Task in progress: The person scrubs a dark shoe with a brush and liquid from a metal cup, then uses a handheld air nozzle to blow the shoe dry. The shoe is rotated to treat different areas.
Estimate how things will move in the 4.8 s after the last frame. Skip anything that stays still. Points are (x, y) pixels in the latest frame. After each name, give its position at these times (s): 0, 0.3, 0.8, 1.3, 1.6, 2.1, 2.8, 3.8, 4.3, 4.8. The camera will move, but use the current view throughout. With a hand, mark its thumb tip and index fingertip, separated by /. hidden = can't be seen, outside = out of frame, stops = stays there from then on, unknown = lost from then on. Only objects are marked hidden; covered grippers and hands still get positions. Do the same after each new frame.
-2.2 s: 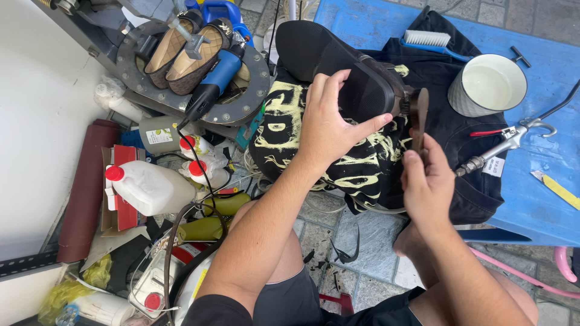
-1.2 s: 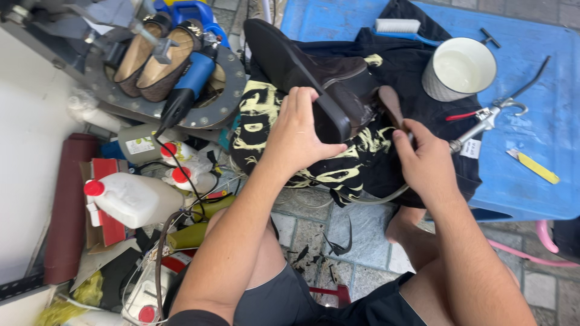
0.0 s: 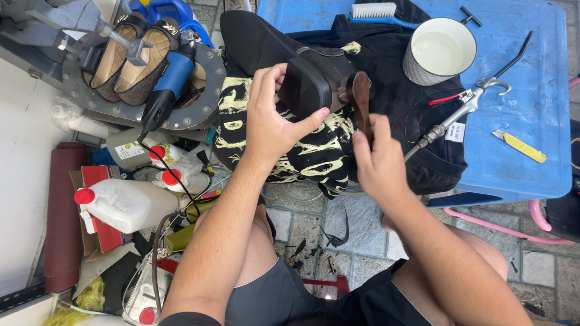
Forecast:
dark brown ankle boot: (288, 63) (290, 61) (297, 69) (299, 74) (291, 61) (293, 55) (289, 44) (277, 46) stops
wooden-handled brush: (362, 104) (352, 113) (469, 73) (459, 73) (452, 79) (407, 92) (367, 83) (368, 72) (369, 76) (361, 95)
left hand: (325, 113)/(288, 69) (327, 113)/(289, 69) (327, 129)/(295, 73) (322, 143)/(311, 91) (322, 121)/(301, 62) (325, 95)/(293, 44) (328, 81)/(294, 37) (324, 77)/(289, 35) (325, 83)/(292, 40) (326, 89)/(293, 42)
right hand: (358, 131)/(364, 122) (349, 140)/(356, 125) (459, 106)/(477, 79) (465, 88)/(485, 76) (463, 106)/(476, 104) (407, 122)/(414, 110) (351, 118)/(358, 107) (351, 108)/(364, 96) (367, 110)/(377, 97) (356, 117)/(367, 101)

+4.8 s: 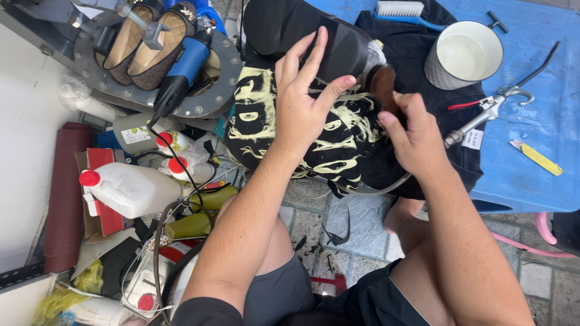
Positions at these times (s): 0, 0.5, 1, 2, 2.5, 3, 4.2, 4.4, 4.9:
dark brown ankle boot: (311, 38) (315, 37) (315, 39) (322, 68) (317, 66) (317, 65) (324, 71) (321, 75) (319, 80)
wooden-handled brush: (388, 92) (410, 68) (395, 88) (391, 130) (401, 97) (395, 100) (481, 70) (486, 69) (437, 69)
left hand: (355, 84)/(326, 32) (354, 84)/(325, 33) (354, 89)/(325, 37) (344, 143)/(314, 84) (337, 143)/(314, 82) (346, 135)/(309, 89) (340, 141)/(308, 88) (335, 140)/(306, 90) (312, 148)/(296, 92)
right hand: (381, 114)/(393, 99) (399, 93)/(412, 77) (392, 100)/(405, 89) (402, 141)/(403, 125) (406, 121)/(414, 103) (398, 122)/(402, 107) (497, 96)/(495, 83) (501, 96)/(499, 81) (467, 91)/(464, 85)

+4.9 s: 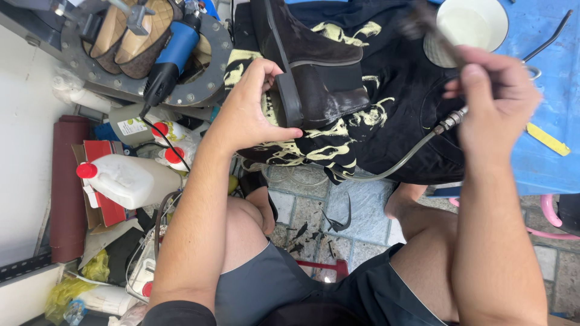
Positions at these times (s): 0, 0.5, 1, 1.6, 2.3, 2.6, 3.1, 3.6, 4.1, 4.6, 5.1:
wooden-handled brush: (440, 41) (342, 93) (342, 74) (368, 74) (370, 101) (348, 101) (396, 106) (368, 99) (374, 107) (339, 99) (338, 88)
right hand: (473, 66)/(470, 59) (367, 120)/(363, 102) (362, 98)/(360, 81) (394, 95)/(391, 83) (404, 116)/(396, 107) (377, 121)/(372, 110) (421, 125)/(419, 114) (384, 125)/(383, 114) (392, 135)/(394, 125) (361, 129)/(359, 111) (358, 121)/(354, 99)

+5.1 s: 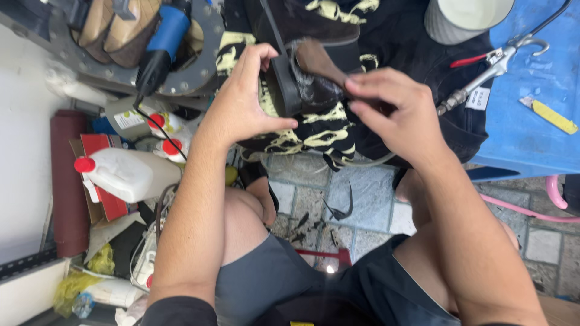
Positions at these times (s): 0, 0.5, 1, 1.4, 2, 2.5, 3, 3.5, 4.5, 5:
dark brown ankle boot: (303, 45) (308, 43) (311, 24) (297, 26) (317, 17) (319, 24) stops
wooden-handled brush: (333, 74) (400, 96) (512, 19) (507, 32) (471, 40) (399, 34) (396, 26) (383, 33) (385, 31) (378, 92)
left hand: (294, 126)/(275, 55) (306, 110)/(301, 37) (318, 28)/outside outside outside outside (285, 0)/outside (289, 5)/outside (284, 4)/outside (284, 7)/outside
right hand: (355, 108)/(350, 85) (416, 127)/(421, 112) (517, 51)/(520, 35) (529, 44)/(520, 42) (504, 58)/(478, 37) (401, 73)/(411, 38) (397, 55)/(412, 37) (392, 55)/(404, 34) (391, 61)/(402, 41) (398, 101)/(394, 81)

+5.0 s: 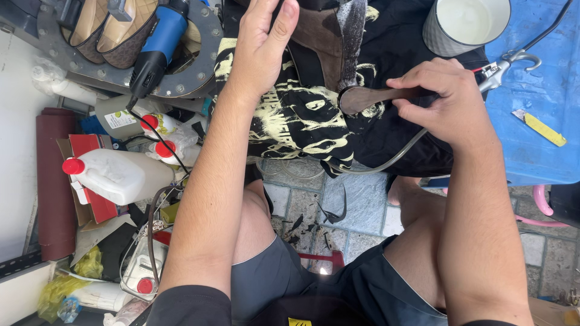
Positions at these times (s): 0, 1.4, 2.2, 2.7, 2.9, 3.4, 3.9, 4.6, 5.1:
dark brown ankle boot: (324, 31) (327, 34) (333, 35) (318, 31) (311, 36) (316, 29) (313, 34) (317, 22) (322, 24)
wooden-handled brush: (379, 95) (383, 40) (415, 38) (487, 47) (493, 45) (497, 38) (503, 32) (484, 37) (487, 39)
left hand: (291, 10)/outside (304, 7)/(310, 2) (307, 2)/(311, 6) (303, 20)/outside (305, 48)/outside (335, 10)/outside (290, 94)/outside (311, 80)/outside (302, 69)/outside
right hand: (398, 105)/(395, 85) (394, 64)/(408, 42) (415, 69)/(429, 45) (494, 83)/(506, 58) (502, 73)/(511, 47) (496, 74)/(511, 53) (495, 66)/(513, 45) (480, 62)/(502, 52) (487, 70)/(506, 50)

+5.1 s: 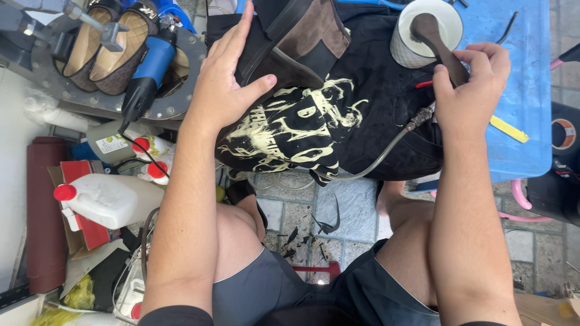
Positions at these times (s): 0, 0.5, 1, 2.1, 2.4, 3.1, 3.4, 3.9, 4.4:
dark brown ankle boot: (285, 43) (286, 40) (286, 33) (274, 37) (276, 36) (272, 29) (271, 27) stops
wooden-handled brush: (439, 47) (445, 50) (466, 29) (323, 68) (306, 70) (286, 79) (305, 59) (295, 65) (307, 53)
left hand: (272, 85)/(248, 6) (270, 83)/(247, 7) (269, 85)/(241, 7) (265, 89)/(235, 16) (265, 92)/(237, 18) (260, 90)/(230, 12) stops
right hand: (444, 74)/(456, 55) (444, 73)/(458, 55) (459, 66)/(479, 49) (328, 88)/(340, 74) (321, 90)/(328, 73) (308, 96)/(312, 76) (318, 83)/(324, 63) (315, 83)/(321, 65) (316, 80)/(320, 59)

